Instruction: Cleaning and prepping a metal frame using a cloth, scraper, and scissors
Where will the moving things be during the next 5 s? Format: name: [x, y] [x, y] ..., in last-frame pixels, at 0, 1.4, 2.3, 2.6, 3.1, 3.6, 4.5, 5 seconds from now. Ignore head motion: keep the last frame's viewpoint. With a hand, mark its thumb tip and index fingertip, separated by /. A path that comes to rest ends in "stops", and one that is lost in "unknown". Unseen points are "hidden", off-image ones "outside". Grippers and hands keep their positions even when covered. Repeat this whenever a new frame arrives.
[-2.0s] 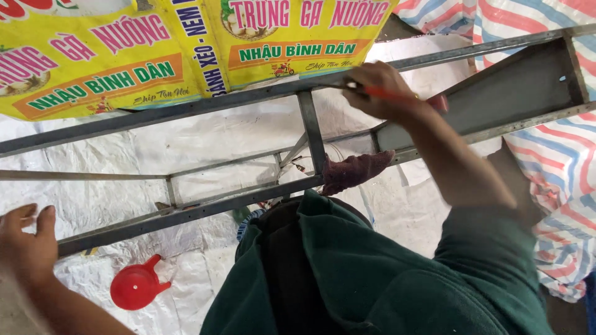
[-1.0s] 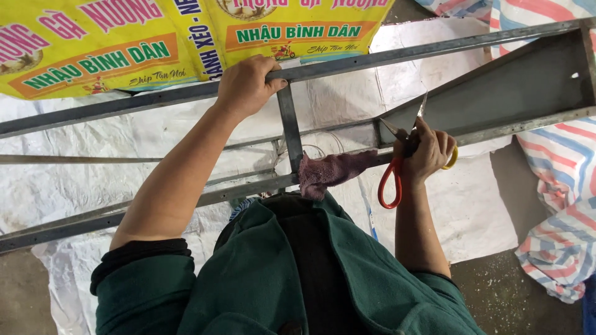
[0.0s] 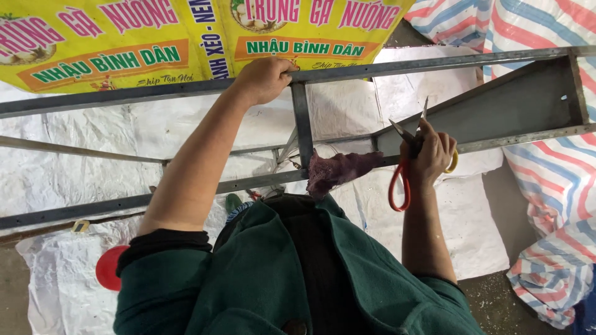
large scissors with red and yellow handles: [416, 152] [317, 130] [321, 131] [318, 133] [318, 131] [319, 131] [296, 157] [195, 160]
purple cloth: [339, 170] [339, 170] [339, 170] [339, 170] [339, 170] [339, 170] [339, 170] [325, 176]
left hand: [290, 78]/[293, 69] [290, 79]/[293, 68] [287, 81]/[292, 71] [289, 83]/[292, 69] [289, 85]/[291, 69] [289, 85]/[290, 69] [307, 191]/[310, 175] [195, 186]/[214, 171]
right hand: [415, 136]/[420, 124] [305, 114]/[300, 96] [302, 123]/[303, 98] [304, 115]/[303, 96] [305, 112]/[303, 94] [307, 112]/[302, 95] [302, 155]/[284, 114] [327, 195]/[328, 156]

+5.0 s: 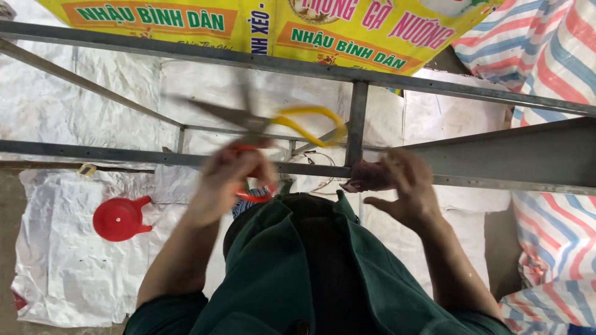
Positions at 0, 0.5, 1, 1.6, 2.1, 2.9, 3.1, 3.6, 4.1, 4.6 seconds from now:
large scissors with red and yellow handles: [256, 130] [27, 142] outside outside [24, 120] outside outside outside outside outside
purple cloth: [368, 177] [402, 117] [313, 72] [250, 63] [299, 71] [224, 57] [163, 60] [14, 37] [248, 70] [43, 37]
left hand: [251, 156]/[269, 146] [10, 173]/[40, 157] outside/[4, 100] outside outside/[14, 110] outside outside outside outside outside
right hand: [363, 195]/[378, 158] [431, 127]/[428, 116] [328, 81]/[336, 71] [264, 76]/[279, 67] [311, 80]/[319, 69] [245, 73]/[241, 44] [187, 71]/[182, 41] [71, 57]/[63, 26] [284, 80]/[294, 70] [107, 67]/[121, 49]

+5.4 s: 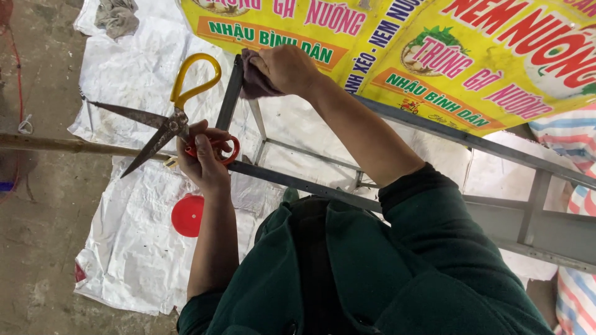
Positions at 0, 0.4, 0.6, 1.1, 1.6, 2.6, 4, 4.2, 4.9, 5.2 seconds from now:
large scissors with red and yellow handles: [179, 121] [182, 118] [184, 118] [192, 114] [341, 176] [359, 131] [308, 109] [301, 116] [278, 122] [279, 126]
purple cloth: [255, 79] [331, 96] [391, 110] [402, 139] [349, 200] [194, 108] [218, 90] [219, 90] [219, 94] [221, 96]
grey metal frame: [533, 207] [533, 207] [533, 207] [533, 207] [533, 207] [533, 207] [395, 120] [400, 122] [399, 126] [401, 130]
left hand: [199, 138]/[204, 127] [197, 134]/[208, 123] [198, 136]/[209, 124] [193, 138]/[220, 128] [340, 181]/[354, 177] [214, 94]/[212, 87] [237, 93]/[230, 67] [236, 92]/[230, 68] [235, 97]/[230, 72] [237, 100]/[231, 75]
right hand: [253, 64]/[265, 66] [343, 95]/[354, 93] [402, 100]/[412, 107] [414, 137]/[432, 116] [359, 226]/[354, 187] [358, 120]/[340, 116] [291, 100]/[291, 90] [286, 108]/[291, 91] [278, 111]/[280, 85] [285, 111]/[284, 82]

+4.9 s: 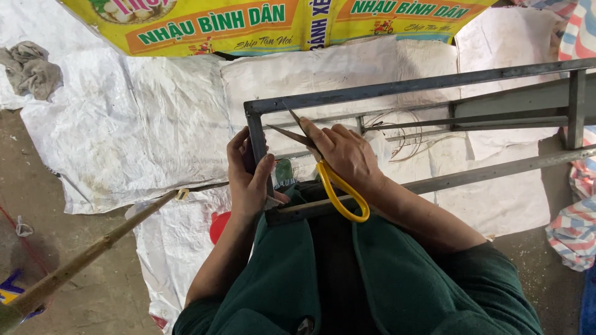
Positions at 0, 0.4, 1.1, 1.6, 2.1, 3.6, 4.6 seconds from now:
large scissors with red and yellow handles: [321, 158] [323, 161] [321, 155] [313, 156] [303, 168] [291, 164] [350, 140]
grey metal frame: [466, 126] [466, 125] [469, 126] [466, 125] [462, 124] [461, 123] [493, 127]
right hand: [313, 145]/[306, 120] [319, 141]/[308, 114] [316, 141]/[309, 114] [306, 145]/[300, 114] [293, 147]/[282, 117] [286, 147]/[270, 121] [344, 130]/[355, 99]

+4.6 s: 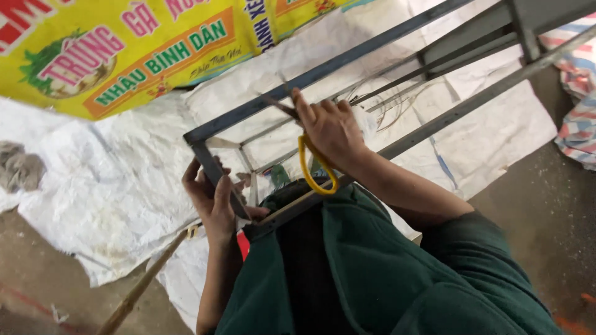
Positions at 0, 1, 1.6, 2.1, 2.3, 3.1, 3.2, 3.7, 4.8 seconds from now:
large scissors with red and yellow handles: [305, 135] [362, 108] [262, 150] [295, 136] [270, 150] [418, 96] [418, 99] [407, 102] outside
purple cloth: [210, 181] [212, 185] [214, 185] [213, 189] [212, 187] [231, 120] [230, 123] [237, 120] [447, 7]
grey metal frame: [433, 74] [460, 75] [425, 76] [418, 75] [416, 78] [445, 68] [445, 68] [461, 75] [407, 64]
left hand: [223, 178]/[196, 160] [220, 174]/[195, 158] [227, 174]/[202, 157] [230, 179]/[202, 158] [227, 177]/[201, 160] [228, 138]/[210, 100] [222, 136]/[210, 104] [235, 128]/[223, 122] [438, 21]/[435, 13]
right hand: [298, 127]/[293, 96] [364, 79]/[360, 57] [261, 135]/[236, 110] [294, 118]/[282, 90] [271, 138]/[250, 108] [397, 81]/[398, 80] [396, 83]/[397, 84] [394, 92]/[393, 73] outside

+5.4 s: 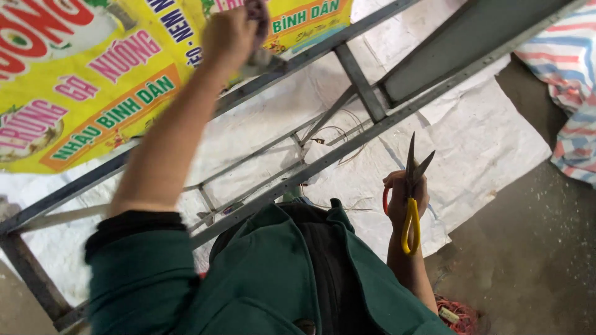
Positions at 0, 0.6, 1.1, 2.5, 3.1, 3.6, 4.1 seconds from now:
large scissors with red and yellow handles: [411, 194] [371, 166] [344, 181] [200, 285] [248, 231] [246, 231] [243, 229]
purple cloth: [257, 19] [185, 140] [238, 227] outside outside outside outside
left hand: [256, 16]/[247, 20] [185, 154]/[172, 156] [224, 235]/[236, 214] [79, 330]/[67, 318] outside outside outside
right hand: [400, 176]/[399, 180] [355, 150]/[354, 139] [330, 166]/[331, 154] [189, 273]/[172, 255] [242, 216]/[222, 198] [231, 214]/[217, 208] [229, 215]/[214, 204]

